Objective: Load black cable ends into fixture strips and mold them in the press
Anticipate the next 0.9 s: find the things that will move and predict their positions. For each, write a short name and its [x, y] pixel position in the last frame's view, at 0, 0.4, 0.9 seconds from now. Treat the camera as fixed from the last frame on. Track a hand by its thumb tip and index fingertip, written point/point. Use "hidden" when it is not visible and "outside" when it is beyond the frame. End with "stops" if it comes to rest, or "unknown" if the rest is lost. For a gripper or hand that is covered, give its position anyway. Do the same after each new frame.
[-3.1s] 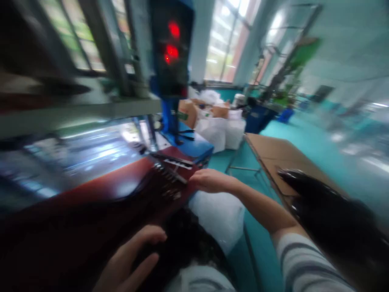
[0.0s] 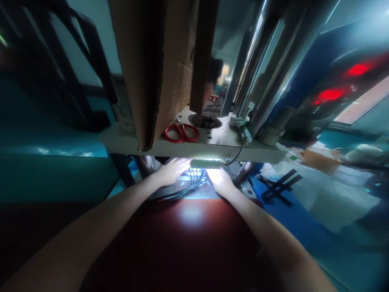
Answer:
left hand: [178, 171]/[191, 167] [195, 178]/[196, 170] [203, 174]/[203, 164]

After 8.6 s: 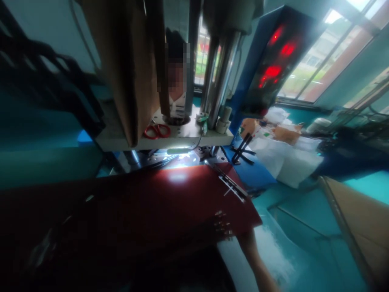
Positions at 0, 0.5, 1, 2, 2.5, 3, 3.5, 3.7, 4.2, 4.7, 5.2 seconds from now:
small bunch of black cables with metal tips: [214, 227] [214, 227] [214, 227] [213, 228] [208, 219] [202, 192] [209, 203] [204, 214] [190, 200] [199, 210] [200, 212]
black fixture strip: [232, 186] [232, 186] [232, 186] [232, 186] [232, 186] [232, 186] [232, 186] [232, 186] [225, 175] [206, 200] [206, 199]
right hand: [234, 224]/[234, 219] [233, 224]/[233, 217] [243, 205]/[239, 194] [264, 219]/[260, 212] [216, 206]/[209, 193] [234, 199]/[227, 194] [228, 193]/[222, 178] [204, 200]/[197, 183] [239, 187]/[236, 183] [214, 204]/[209, 202] [213, 207]/[207, 197]

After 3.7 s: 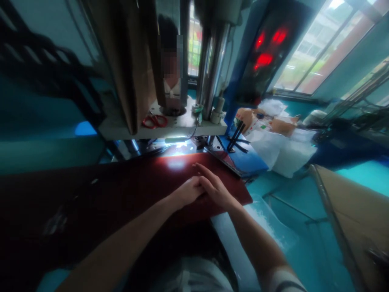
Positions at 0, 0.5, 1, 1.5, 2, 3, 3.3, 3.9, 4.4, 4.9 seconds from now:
small bunch of black cables with metal tips: [199, 192] [186, 181] [195, 190] [197, 192] [191, 185] [187, 183] [190, 184] [192, 186] [192, 185] [185, 179]
black fixture strip: [221, 161] [220, 161] [201, 179] [201, 178] [204, 179] [201, 179] [200, 179] [199, 179] [196, 180] [198, 178]
left hand: [210, 186]/[209, 193] [196, 182]/[190, 185] [205, 194]/[199, 196] [207, 195]/[200, 198] [200, 185]/[198, 188] [195, 182]/[197, 185] [198, 183]/[196, 188] [203, 187]/[196, 191] [202, 187]/[196, 192] [190, 175]/[187, 177]
right hand: [199, 178]/[193, 165] [232, 172]/[230, 168] [209, 184]/[204, 184] [208, 187]/[203, 180] [211, 186]/[206, 180] [209, 187]/[204, 181] [208, 187]/[203, 181] [207, 188]/[202, 182] [204, 189]/[200, 181] [208, 186]/[203, 181]

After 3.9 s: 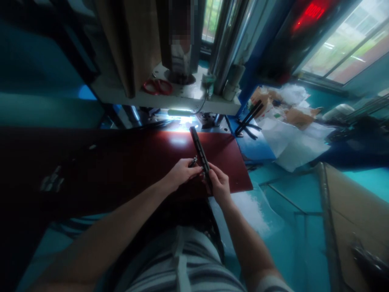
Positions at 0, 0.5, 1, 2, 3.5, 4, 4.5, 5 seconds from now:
small bunch of black cables with metal tips: [193, 165] [193, 164] [186, 157] [190, 161] [186, 162] [187, 162] [182, 161] [181, 160]
left hand: [205, 167]/[197, 171] [203, 168]/[197, 171] [192, 153]/[188, 155] [197, 157]/[196, 164] [187, 144]/[188, 151] [193, 153]/[191, 155] [188, 146]/[187, 156] [184, 144]/[184, 153]

